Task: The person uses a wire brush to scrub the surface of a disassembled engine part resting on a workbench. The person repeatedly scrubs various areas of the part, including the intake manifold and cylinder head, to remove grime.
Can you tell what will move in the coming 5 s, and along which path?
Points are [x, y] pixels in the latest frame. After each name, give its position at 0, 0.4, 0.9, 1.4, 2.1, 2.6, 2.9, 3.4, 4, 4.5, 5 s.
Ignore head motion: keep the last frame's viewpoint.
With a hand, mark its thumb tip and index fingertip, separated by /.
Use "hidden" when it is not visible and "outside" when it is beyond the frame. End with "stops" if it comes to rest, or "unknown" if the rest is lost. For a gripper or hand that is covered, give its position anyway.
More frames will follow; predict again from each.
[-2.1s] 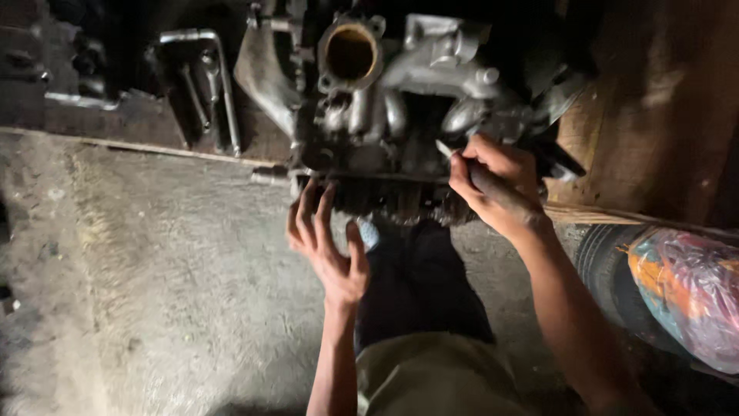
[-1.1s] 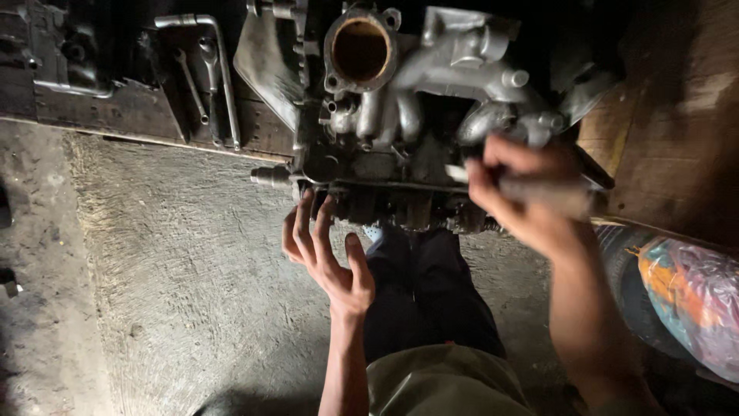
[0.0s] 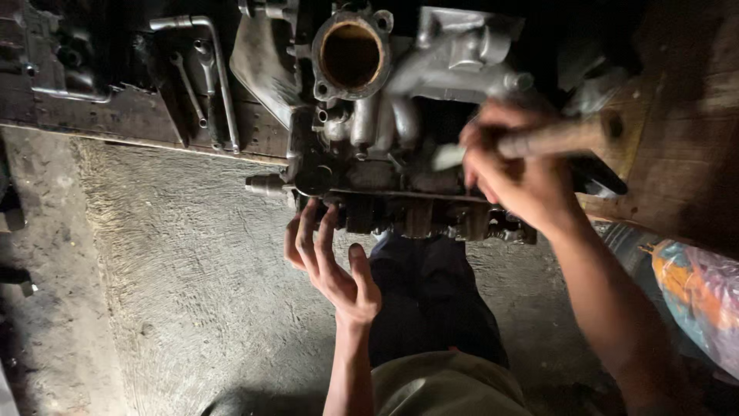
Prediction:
wooden-handled brush: [520, 144] [522, 172] [514, 186] [527, 217] [506, 193] [671, 264] [644, 279] [711, 244] [670, 138] [718, 127] [642, 65]
left hand: [355, 245]/[330, 207] [355, 246]/[330, 207] [360, 244]/[333, 204] [355, 246]/[332, 207] [356, 254]/[334, 213] [369, 283]/[350, 246] [395, 296]/[382, 261] [451, 296]/[434, 268] [482, 273]/[471, 239] [488, 249]/[476, 212] [534, 201]/[515, 161]
right hand: [459, 148]/[470, 169] [480, 149]/[491, 174] [470, 162]/[475, 186] [480, 176]/[486, 204] [462, 167]/[493, 200] [685, 289]/[659, 235] [695, 276]/[613, 235] [703, 237]/[693, 219] [668, 129]/[654, 120] outside/[724, 89] [665, 24]/[642, 31]

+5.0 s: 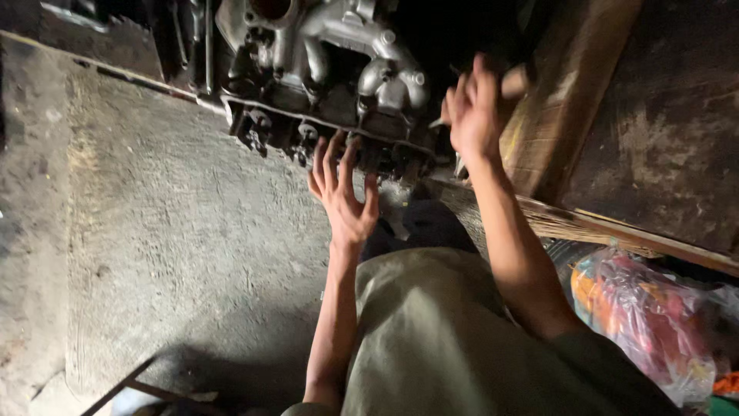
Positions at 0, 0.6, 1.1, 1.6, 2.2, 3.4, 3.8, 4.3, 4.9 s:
wooden-handled brush: [477, 102] [493, 103] [482, 134] [493, 113] [490, 125] [493, 103] [494, 91] [491, 128] [507, 120]
left hand: [371, 172]/[352, 135] [385, 156]/[376, 113] [385, 157]/[377, 119] [386, 156]/[381, 115] [387, 156]/[376, 108] [384, 156]/[374, 105] stops
right hand: [486, 74]/[477, 78] [507, 68]/[497, 96] [519, 91]/[508, 126] [516, 83]/[505, 114] [504, 98]/[496, 123] [504, 79]/[495, 99] [501, 69]/[498, 96] [506, 108]/[500, 132] [516, 105]/[509, 125]

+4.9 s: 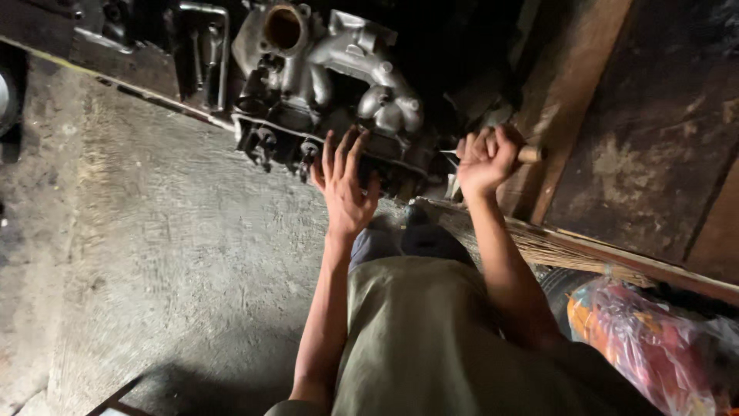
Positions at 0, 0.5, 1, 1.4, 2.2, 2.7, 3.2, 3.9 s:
wooden-handled brush: [487, 153] [481, 173] [479, 177] [473, 161] [465, 125] [469, 150] [473, 148] [487, 143]
right hand: [496, 140]/[489, 157] [494, 157]/[489, 174] [487, 159]/[485, 175] [492, 135]/[487, 157] [480, 104]/[480, 132] [471, 131]/[472, 148] [489, 124]/[487, 147] [496, 125]/[495, 145]

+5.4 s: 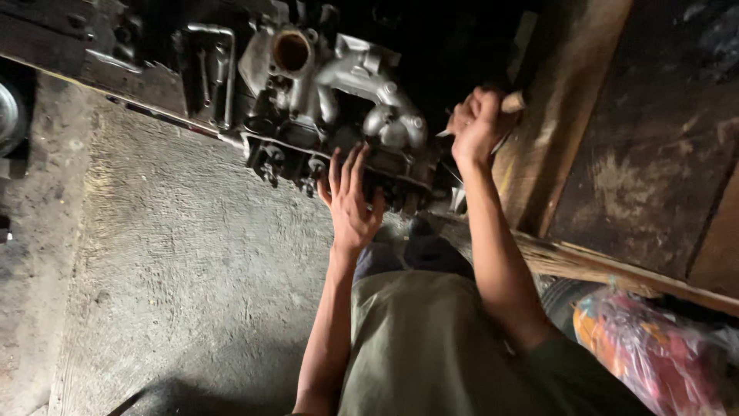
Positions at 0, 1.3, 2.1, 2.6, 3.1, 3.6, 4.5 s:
wooden-handled brush: [476, 118] [481, 112] [475, 105] [471, 140] [481, 217] [455, 225] [457, 233]
left hand: [380, 192]/[362, 146] [382, 197]/[363, 151] [384, 194]/[363, 150] [383, 194]/[363, 150] [375, 200]/[354, 154] [372, 201]/[349, 155] [365, 204]/[348, 162]
right hand: [484, 83]/[485, 109] [495, 89]/[489, 108] [469, 86]/[469, 108] [468, 125]/[463, 135] [479, 208]/[478, 206] [452, 213]/[439, 209] [452, 222]/[444, 229]

